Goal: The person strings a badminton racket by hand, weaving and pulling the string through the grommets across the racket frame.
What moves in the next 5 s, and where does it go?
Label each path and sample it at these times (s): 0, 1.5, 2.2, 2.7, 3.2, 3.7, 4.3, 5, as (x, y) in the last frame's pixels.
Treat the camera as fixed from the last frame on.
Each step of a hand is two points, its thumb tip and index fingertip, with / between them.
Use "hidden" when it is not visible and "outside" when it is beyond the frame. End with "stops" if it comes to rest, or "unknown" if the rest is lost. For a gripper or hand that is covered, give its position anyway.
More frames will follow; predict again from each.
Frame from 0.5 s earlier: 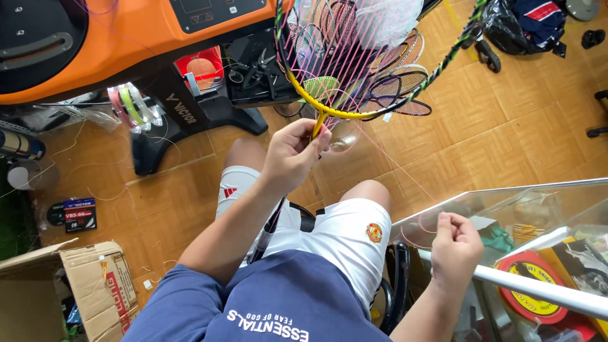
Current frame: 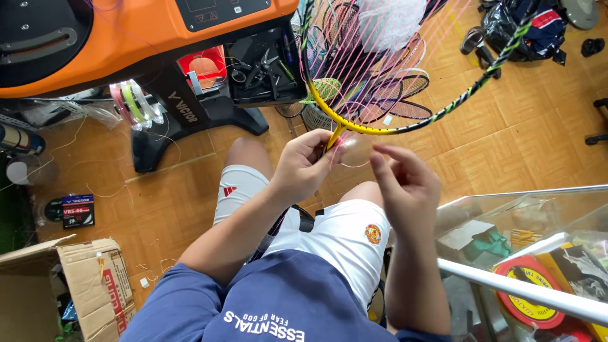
yellow and black badminton racket: (366, 90) (381, 103) (372, 100) (378, 98) (370, 99) (366, 99) (353, 86) (367, 101)
pink racket string: (361, 138) (369, 151) (363, 146) (366, 146) (360, 146) (353, 149) (353, 146) (352, 154)
left hand: (339, 151)/(344, 144) (350, 156)/(351, 152) (342, 152)/(344, 150) (346, 152)/(350, 148) (341, 152)/(344, 148) (336, 150)/(340, 149) (327, 139)/(332, 137) (334, 152)/(339, 149)
right hand: (374, 159)/(379, 148) (380, 182)/(380, 188) (364, 166)/(359, 177) (362, 190)/(369, 187) (374, 165)/(378, 167) (376, 166)/(365, 169) (339, 186)/(350, 175) (407, 221)/(402, 218)

